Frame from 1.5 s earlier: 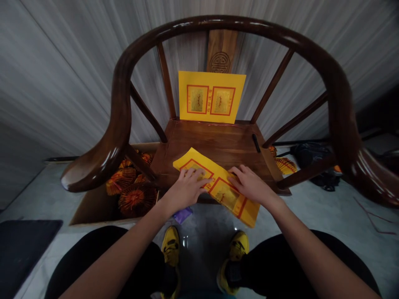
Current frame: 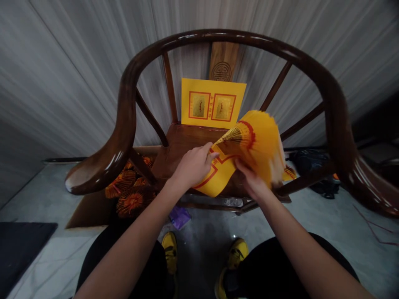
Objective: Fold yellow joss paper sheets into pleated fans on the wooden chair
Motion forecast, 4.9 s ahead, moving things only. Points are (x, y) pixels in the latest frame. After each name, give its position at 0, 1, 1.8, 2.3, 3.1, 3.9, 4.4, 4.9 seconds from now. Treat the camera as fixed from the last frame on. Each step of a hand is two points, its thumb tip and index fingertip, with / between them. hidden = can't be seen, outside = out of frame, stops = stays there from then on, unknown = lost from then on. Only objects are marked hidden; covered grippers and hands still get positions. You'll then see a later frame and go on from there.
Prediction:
pleated yellow joss paper sheet: (240, 152) (225, 165) (227, 165) (230, 167) (241, 174) (219, 166) stops
left hand: (215, 153)/(214, 156) (194, 163)/(185, 160) (200, 164)/(189, 163) (201, 166)/(191, 164) (209, 174)/(202, 169) (192, 163)/(184, 161) (188, 161)/(180, 160) (192, 167)/(183, 163)

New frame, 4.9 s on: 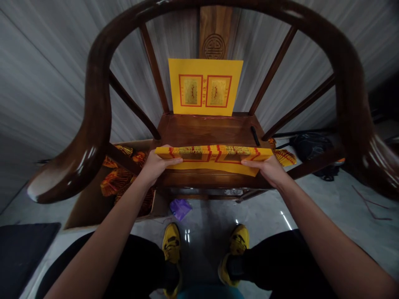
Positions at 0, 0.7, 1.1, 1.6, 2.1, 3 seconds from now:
pleated yellow joss paper sheet: (214, 156) (216, 156) (215, 170) (206, 174) (202, 174) (202, 171)
left hand: (185, 160)/(176, 156) (171, 151)/(167, 147) (171, 159)/(177, 152) (192, 159)/(198, 154) (191, 163)/(198, 152) (190, 180)/(203, 166)
right hand: (243, 163)/(244, 153) (256, 163)/(254, 161) (245, 186)/(238, 179) (230, 198)/(224, 195) (215, 205)/(208, 201) (228, 198)/(212, 193)

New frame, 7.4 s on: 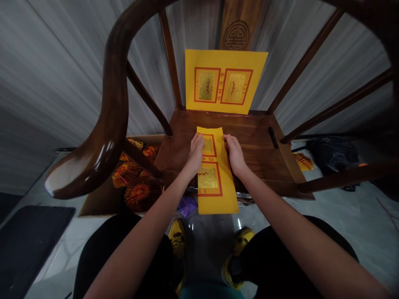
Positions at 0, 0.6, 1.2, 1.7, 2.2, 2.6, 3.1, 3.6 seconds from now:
pleated yellow joss paper sheet: (214, 169) (215, 168) (215, 167) (215, 166) (215, 166) (214, 168) (219, 177) (223, 183)
left hand: (202, 137)/(204, 134) (200, 151)/(206, 143) (193, 168)/(203, 164) (185, 174)/(205, 164) (182, 178)/(203, 163) (181, 172)/(204, 164) (193, 190)/(205, 172) (202, 186)/(208, 177)
right hand: (229, 135)/(223, 139) (228, 157)/(220, 155) (227, 171)/(214, 167) (236, 187)/(218, 163) (233, 190)/(218, 167) (232, 187)/(214, 172) (234, 186)/(224, 179) (238, 186)/(228, 178)

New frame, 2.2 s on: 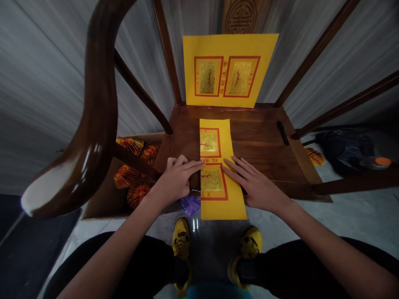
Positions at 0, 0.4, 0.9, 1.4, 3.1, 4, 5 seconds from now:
pleated yellow joss paper sheet: (219, 167) (219, 169) (224, 180) (228, 186) (225, 152) (220, 153) (223, 153)
left hand: (184, 181)/(206, 164) (183, 175)/(207, 165) (196, 194)/(208, 174) (206, 188)/(212, 179) (215, 176)/(200, 164) (215, 174)/(201, 163) (214, 176)/(203, 164)
right hand: (240, 192)/(223, 168) (238, 189)/(219, 173) (241, 189)/(229, 181) (246, 188)/(234, 180) unknown

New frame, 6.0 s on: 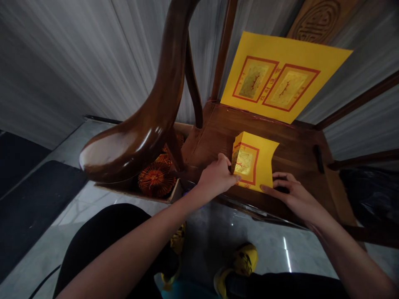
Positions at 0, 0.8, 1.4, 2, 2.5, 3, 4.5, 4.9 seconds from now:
left hand: (240, 179)/(229, 167) (238, 181)/(231, 172) (240, 182)/(231, 168) (253, 188)/(231, 161) (251, 186)/(232, 160) (244, 184)/(229, 161) (244, 189)/(225, 153) (241, 184)/(226, 156)
right hand: (262, 185)/(270, 192) (260, 185)/(270, 185) (260, 186)/(270, 178) (261, 187)/(268, 177) (254, 190)/(260, 171) stops

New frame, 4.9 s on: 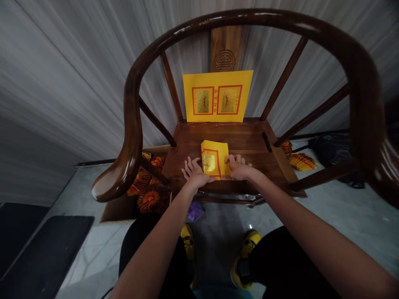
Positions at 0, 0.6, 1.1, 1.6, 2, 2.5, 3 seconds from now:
pleated yellow joss paper sheet: (216, 160) (217, 159) (214, 157) (219, 161) (213, 178) (213, 173) (201, 147)
left hand: (215, 180)/(199, 162) (214, 182)/(203, 166) (223, 184)/(207, 166) (208, 190)/(219, 183) (180, 174)/(188, 167) (184, 161)/(189, 161) (223, 164)/(223, 159)
right hand: (225, 179)/(227, 165) (223, 177)/(227, 166) (215, 169)/(224, 161) (217, 178)/(225, 159) (219, 196)/(218, 174) (224, 190)/(220, 178) (213, 170)/(207, 158)

